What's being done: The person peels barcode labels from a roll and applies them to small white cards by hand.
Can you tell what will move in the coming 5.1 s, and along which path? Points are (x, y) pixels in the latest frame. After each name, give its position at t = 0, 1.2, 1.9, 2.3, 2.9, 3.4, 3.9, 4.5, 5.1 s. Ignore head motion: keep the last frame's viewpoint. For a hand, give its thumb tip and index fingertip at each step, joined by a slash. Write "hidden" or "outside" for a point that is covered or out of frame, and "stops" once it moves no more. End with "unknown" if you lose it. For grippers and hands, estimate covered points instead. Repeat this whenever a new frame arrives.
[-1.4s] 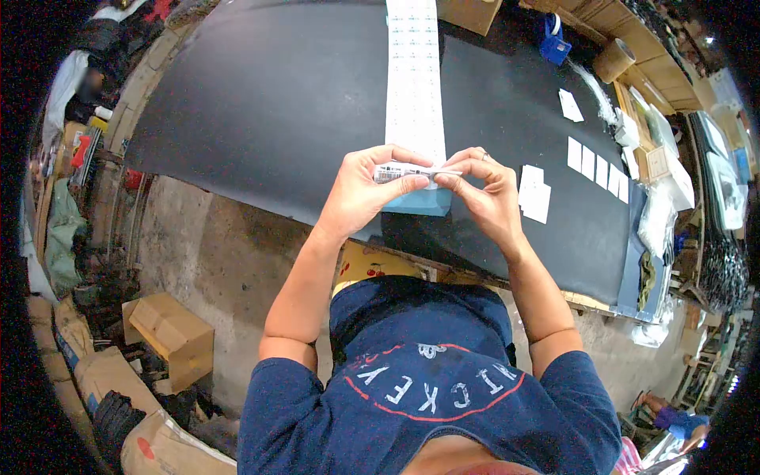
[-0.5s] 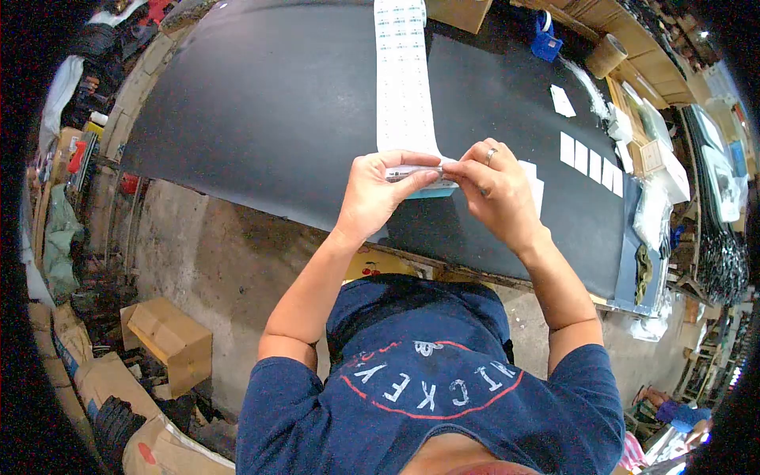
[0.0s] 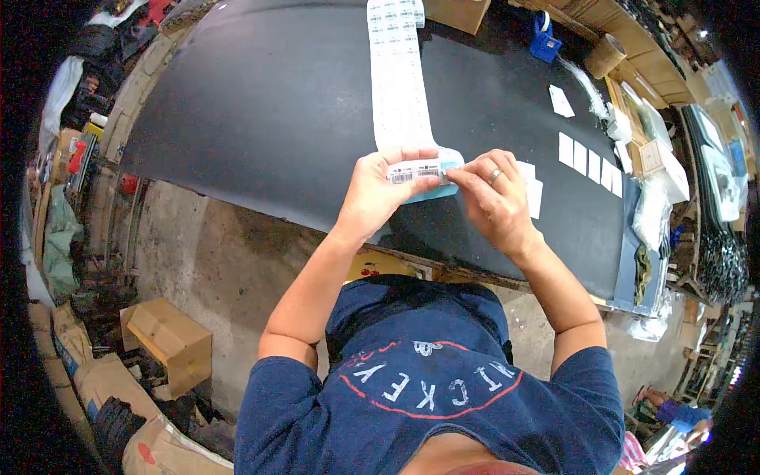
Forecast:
long strip of barcode labels with blue backing: (400, 88) (401, 93) (405, 94) (403, 97) (399, 97) (398, 96) (398, 97) (398, 98) (404, 105)
small white card: (565, 150) (565, 150) (565, 150) (565, 151) (526, 187) (523, 184) stops
barcode label sticker: (451, 173) (578, 148) (570, 149) (567, 150) (527, 185) (526, 182) stops
barcode label sticker: (429, 171) hidden hidden hidden hidden hidden (390, 189) (400, 198) (410, 207)
barcode label sticker: (401, 175) (370, 188) (373, 187) (371, 188) (369, 190) (369, 188) (371, 189) (371, 189) (385, 204)
left hand: (436, 178)/(434, 155) (398, 188)/(397, 172) (400, 186)/(398, 170) (398, 187)/(396, 171) (399, 188)/(397, 169) (399, 187)/(397, 167) (401, 187)/(397, 165) (402, 188)/(398, 166) (403, 226)/(408, 183)
right hand: (466, 187)/(454, 174) (579, 145)/(578, 143) (570, 147)/(569, 144) (568, 148)/(567, 142) (526, 180)/(527, 175) (523, 185)/(525, 174) (499, 203)/(531, 172) (495, 202)/(523, 173) (494, 203)/(520, 171)

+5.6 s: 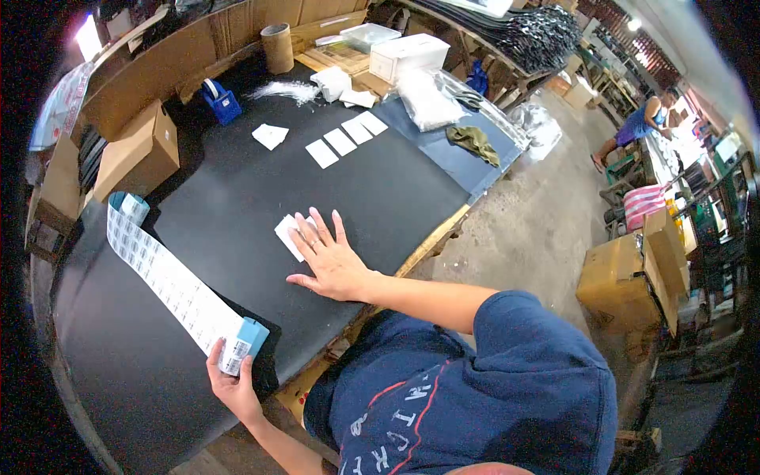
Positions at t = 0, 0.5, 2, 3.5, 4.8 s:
long strip of barcode labels with blue backing: (176, 285) (176, 285) (161, 313) (158, 324) (177, 308)
barcode label sticker: (241, 349) (233, 345) (227, 343) (229, 333) (267, 210)
left hand: (246, 359)/(219, 341) (239, 355)/(214, 339) (228, 351)/(225, 348) (200, 356)/(220, 331) (224, 355)/(225, 348)
right hand: (291, 279)/(293, 227) (292, 279)/(298, 226) (235, 346)/(234, 338) (244, 329)/(229, 340) (275, 200)/(266, 201)

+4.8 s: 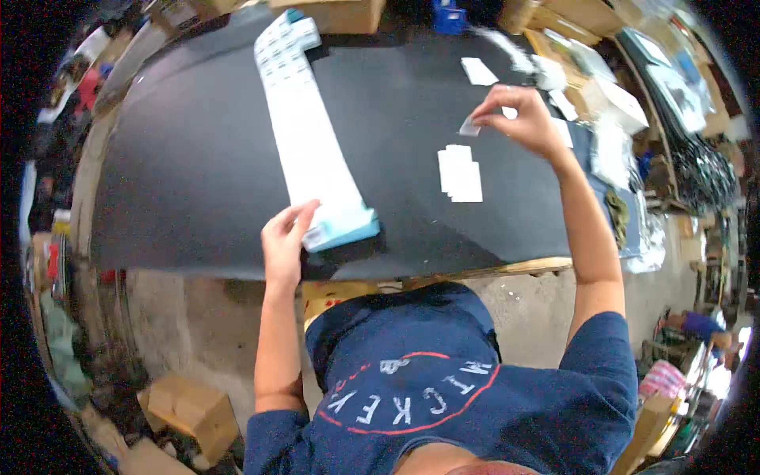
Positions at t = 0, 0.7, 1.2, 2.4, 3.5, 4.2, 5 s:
small white card: (509, 113) (509, 113) (515, 122) (458, 169) stops
barcode label sticker: (470, 126) (518, 118) (516, 119) (459, 167) (458, 168) hidden hidden
right hand: (483, 124)/(477, 118) (519, 118)/(518, 115) (515, 119)/(515, 115) (459, 169)/(457, 161) (468, 182)/(452, 144) (467, 197)/(447, 170) unknown

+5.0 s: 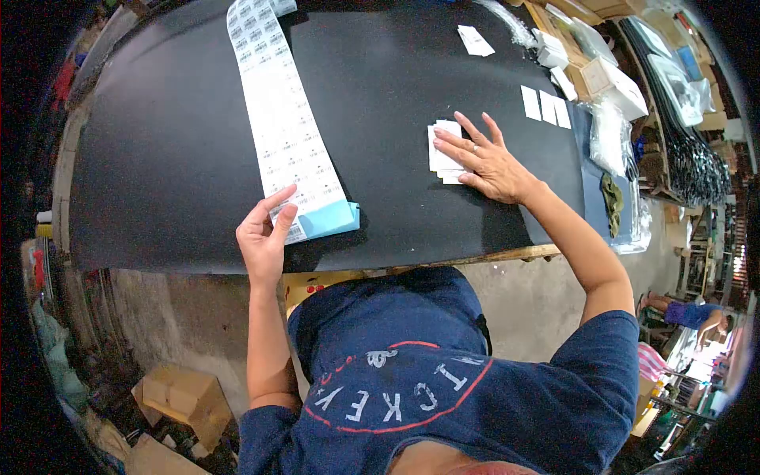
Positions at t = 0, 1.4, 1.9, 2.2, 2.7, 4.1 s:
long strip of barcode labels with blue backing: (281, 116) (277, 131) (259, 117) (254, 105) (257, 102) (259, 96)
barcode label sticker: (293, 232) (299, 225) (298, 210) (301, 201) (310, 193) (335, 182)
left hand: (292, 205)/(291, 188) (313, 233)/(288, 183) (304, 220)/(293, 191) (302, 210)/(303, 198) (310, 199)/(312, 191) (324, 187)/(332, 179)

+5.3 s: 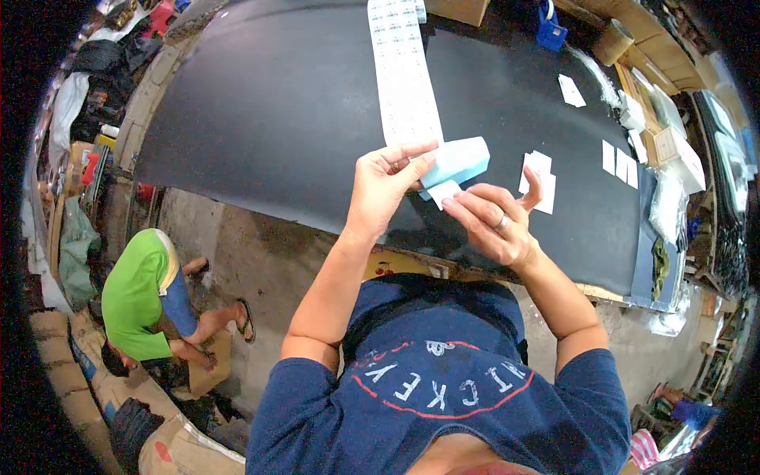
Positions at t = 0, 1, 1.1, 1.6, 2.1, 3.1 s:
long strip of barcode labels with blue backing: (404, 83) (421, 96) (421, 96) (423, 97) (420, 103) (413, 104)
small white card: (608, 157) (608, 157) (608, 157) (608, 160) (553, 170) (538, 176)
barcode label sticker: (445, 194) (614, 159) (613, 158) (609, 158) (554, 170) (537, 174)
left hand: (430, 158)/(435, 147) (408, 191)/(407, 184) stops
right hand: (463, 216)/(450, 203) (613, 160)/(612, 156) (612, 158)/(612, 154) (608, 156)/(608, 153) (557, 169)/(556, 163) (537, 176)/(539, 168)

